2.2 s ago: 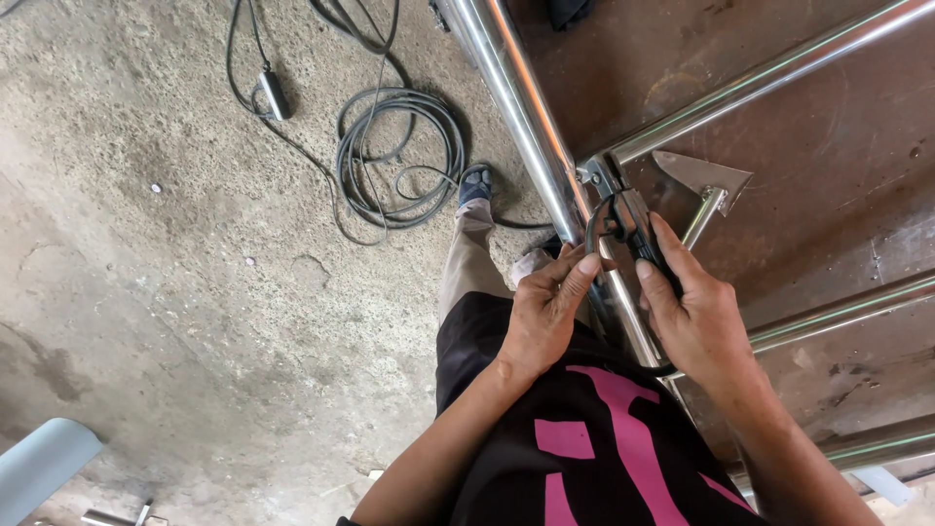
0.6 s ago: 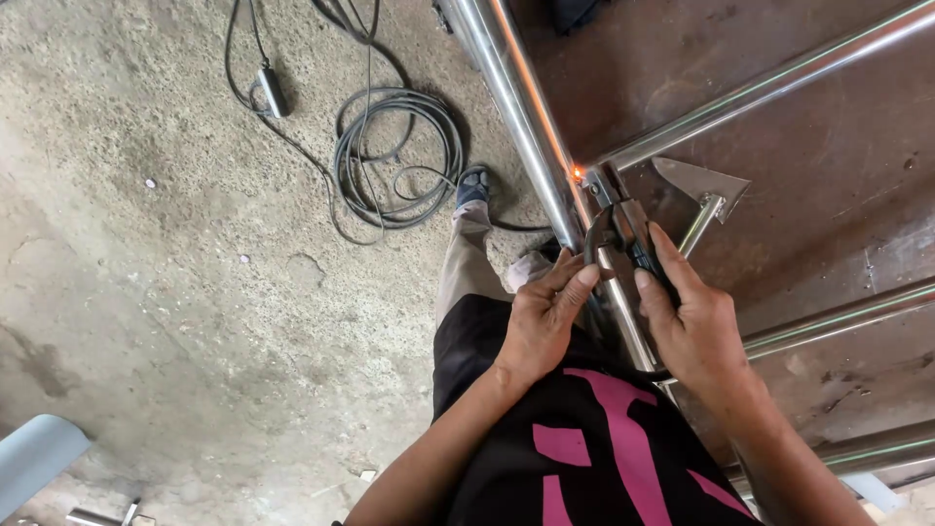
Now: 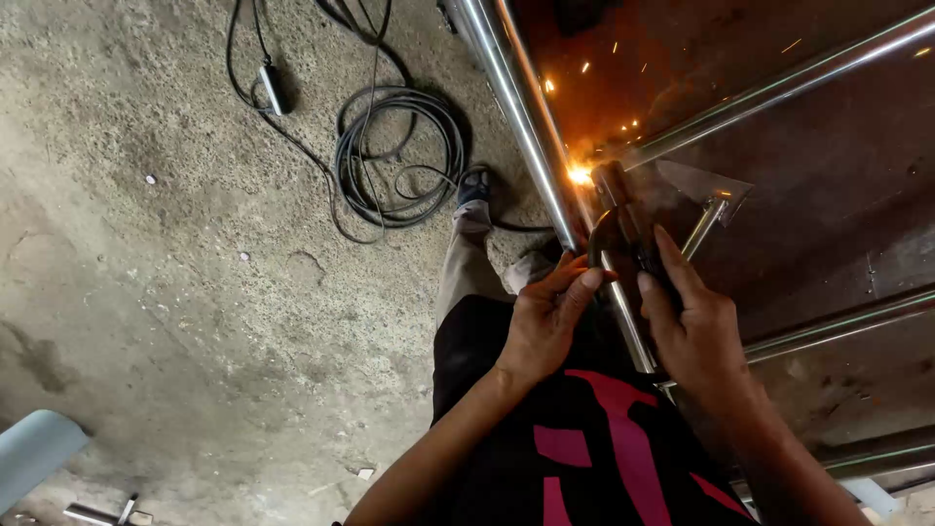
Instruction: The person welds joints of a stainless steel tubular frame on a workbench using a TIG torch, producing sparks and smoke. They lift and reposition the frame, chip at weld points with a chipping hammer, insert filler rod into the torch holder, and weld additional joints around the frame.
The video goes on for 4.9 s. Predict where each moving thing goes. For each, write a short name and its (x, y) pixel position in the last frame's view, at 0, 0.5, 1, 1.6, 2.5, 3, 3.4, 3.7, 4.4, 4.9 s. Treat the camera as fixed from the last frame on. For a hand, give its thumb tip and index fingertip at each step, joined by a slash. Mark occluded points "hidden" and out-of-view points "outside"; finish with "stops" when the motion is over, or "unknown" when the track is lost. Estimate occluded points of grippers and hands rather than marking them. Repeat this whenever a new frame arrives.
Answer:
left hand: (593, 282)/(597, 287) (595, 265)/(616, 268) (601, 279)/(608, 279) (594, 276)/(610, 283) (603, 269)/(620, 272) (601, 278)/(611, 276) (606, 277)/(617, 274) (602, 274)/(613, 272) (593, 290)/(593, 290) (603, 281)/(611, 275)
right hand: (652, 292)/(659, 249) (641, 277)/(648, 226) (648, 280)/(651, 242) (634, 281)/(643, 240) (642, 282)/(648, 236) (640, 282)/(645, 239) (641, 285)/(647, 241) (636, 286)/(643, 241) (642, 291)/(637, 268) (634, 289)/(642, 247)

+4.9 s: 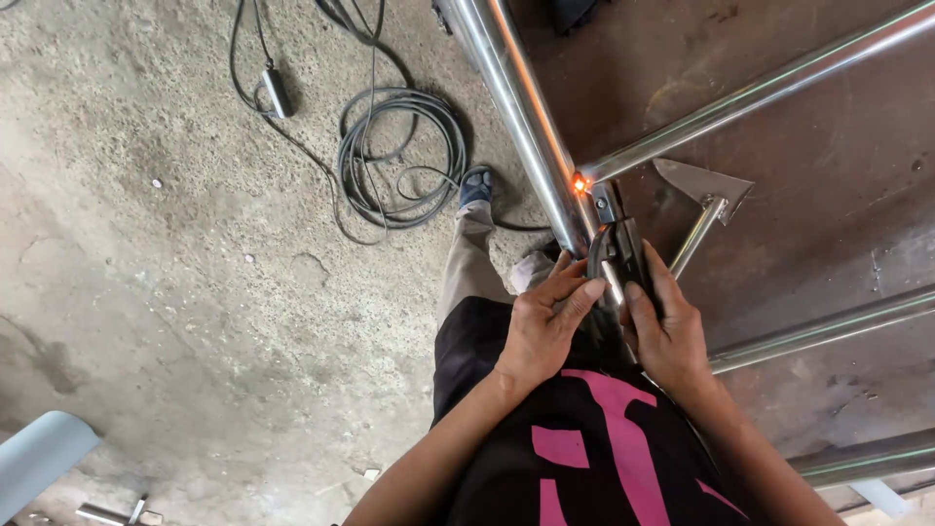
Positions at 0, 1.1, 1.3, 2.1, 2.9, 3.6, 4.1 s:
black electrode holder with cable: (619, 245) (619, 260) (618, 255) (617, 248) (617, 247) (614, 256) (662, 262)
short welding electrode stub: (589, 187) hidden hidden (587, 192) (588, 191) (613, 191) (634, 190)
left hand: (601, 280)/(609, 274) (589, 287)/(600, 287) (588, 295)/(594, 292) (597, 278)/(610, 276) (604, 283)/(603, 276) (584, 286)/(598, 289) (598, 152)/(584, 152)
right hand: (634, 288)/(642, 246) (628, 286)/(634, 245) (634, 291)/(638, 269) (629, 288)/(636, 247) (626, 290)/(635, 249) (614, 294)/(615, 254) (659, 305)/(679, 262)

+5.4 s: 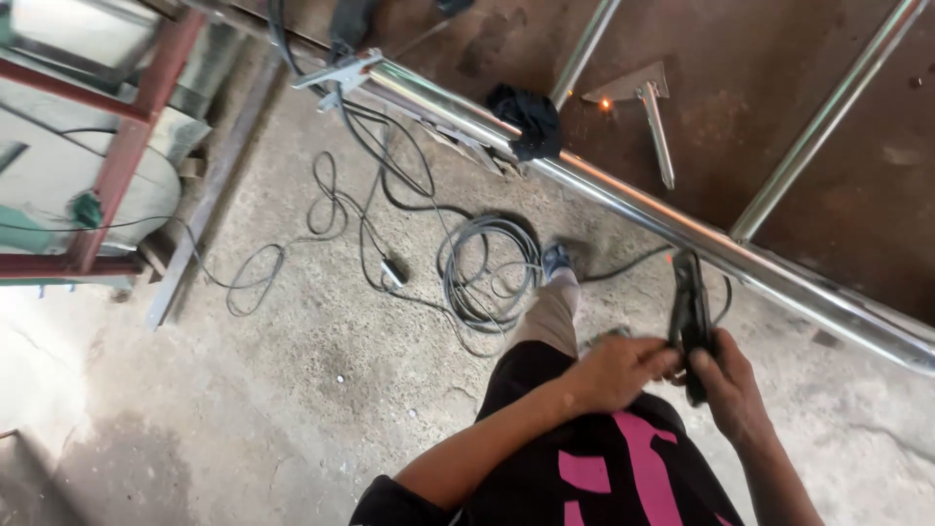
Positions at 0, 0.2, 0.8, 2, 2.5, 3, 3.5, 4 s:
black electrode holder with cable: (690, 321) (705, 354) (745, 285) (567, 333) (563, 343) (602, 339) (712, 429) outside
long welding electrode rod: hidden hidden hidden hidden hidden hidden (922, 253) outside
left hand: (672, 362)/(670, 375) (680, 424)/(685, 424) outside/(381, 9) unknown
right hand: (695, 357)/(688, 344) (686, 394)/(705, 343) (593, 285)/(597, 275) (536, 312)/(538, 336) (527, 307)/(547, 349) (585, 316)/(594, 327) (665, 412)/(667, 427) outside

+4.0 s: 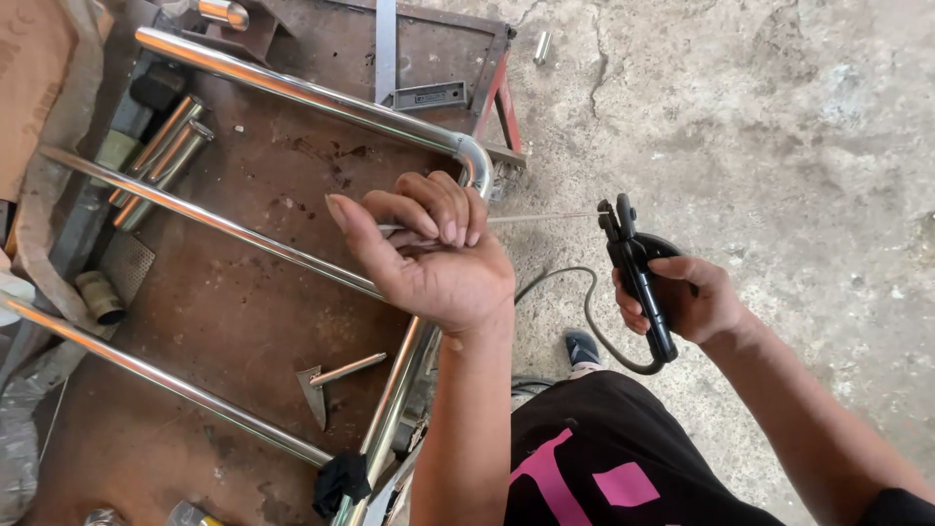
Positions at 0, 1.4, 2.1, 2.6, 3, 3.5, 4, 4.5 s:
black electrode holder with cable: (636, 275) (636, 274) (645, 273) (644, 277) (631, 286) (628, 287) (642, 260) (541, 230)
long welding electrode rod: (497, 221) (511, 218) (506, 236) (514, 221) (497, 243) (502, 260) (560, 182) (427, 186)
left hand: (337, 213)/(424, 245) (569, 207)/(574, 193) (608, 220)/(607, 203) (610, 225)/(606, 211) (595, 248)/(583, 231) (594, 254)/(585, 239) (611, 309)/(614, 293) (577, 342)/(594, 320)
right hand: (658, 270)/(617, 271) (667, 263)/(613, 273) (679, 240)/(625, 266) (677, 240)/(622, 268) (657, 262)/(609, 269) (654, 270)/(611, 276) (664, 243)/(630, 240) (554, 269)/(521, 252)

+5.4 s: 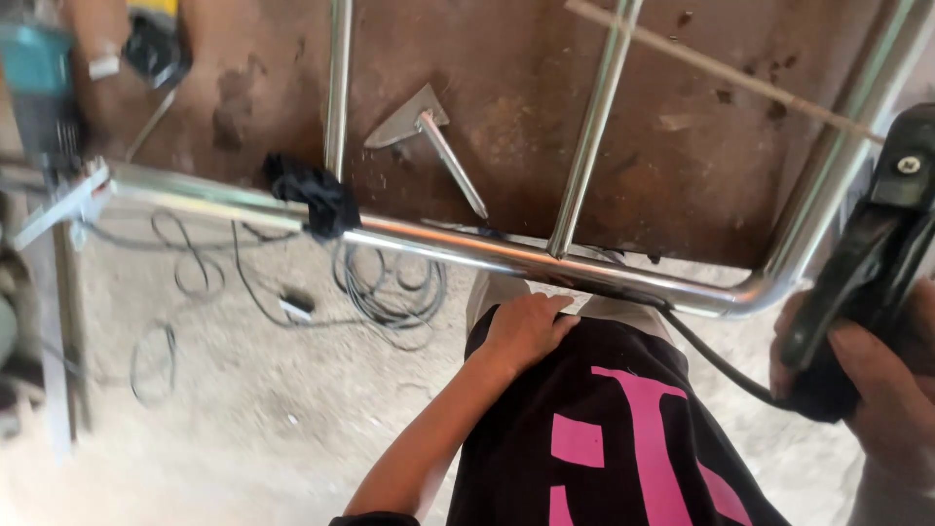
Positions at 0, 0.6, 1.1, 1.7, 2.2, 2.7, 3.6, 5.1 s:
black electrode holder with cable: (869, 263) (879, 327) (876, 337) outside outside (908, 296) (921, 286) (420, 351)
long welding electrode rod: (726, 70) (676, 268) (670, 244) (712, 255) (758, 269) (743, 266) (748, 257) (322, 325)
left hand: (572, 320)/(564, 305) (852, 420)/(865, 415) (837, 480)/(848, 456) outside outside (927, 378)/(919, 380) outside/(921, 373) (469, 440)/(486, 440)
right hand: (841, 335)/(837, 275) outside/(889, 288) (932, 363)/(899, 299) outside outside outside/(919, 244) outside/(923, 243) (445, 379)/(437, 361)

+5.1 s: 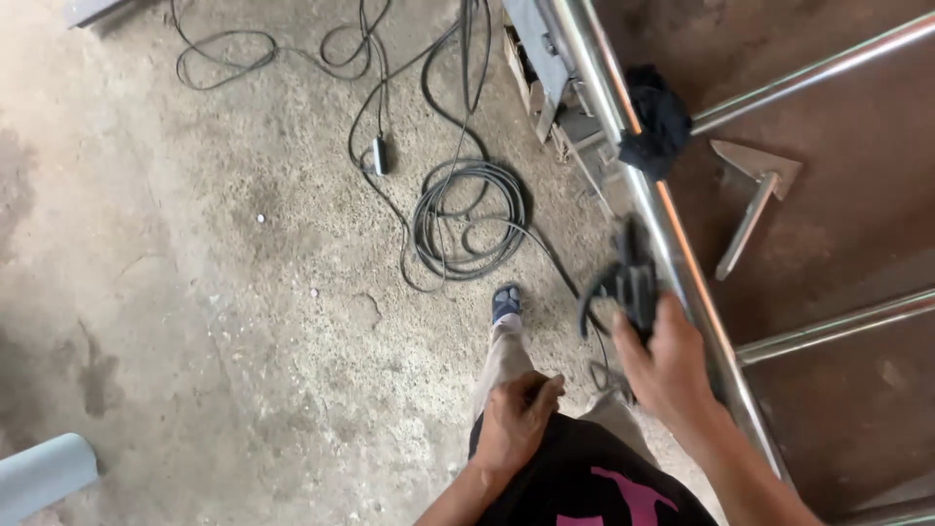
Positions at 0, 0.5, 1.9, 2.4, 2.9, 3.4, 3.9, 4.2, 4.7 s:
black electrode holder with cable: (628, 281) (515, 148) (533, 142) (519, 149) (535, 152) (544, 162) (831, 434) outside outside
long welding electrode rod: (587, 175) (509, 66) (528, 54) (515, 65) (524, 70) (624, 162) (743, 271) (864, 407) (872, 399)
left hand: (562, 381)/(560, 396) (490, 337)/(493, 354) (491, 334)/(496, 349) (497, 333)/(501, 347) (506, 329)/(510, 341) (513, 325)/(516, 342) (713, 416)/(709, 434) outside outside
right hand: (616, 320)/(631, 302) (530, 189)/(550, 169) (547, 183)/(566, 160) (538, 182)/(557, 162) (551, 186)/(571, 166) (551, 193)/(571, 170) (805, 477)/(804, 460) outside outside

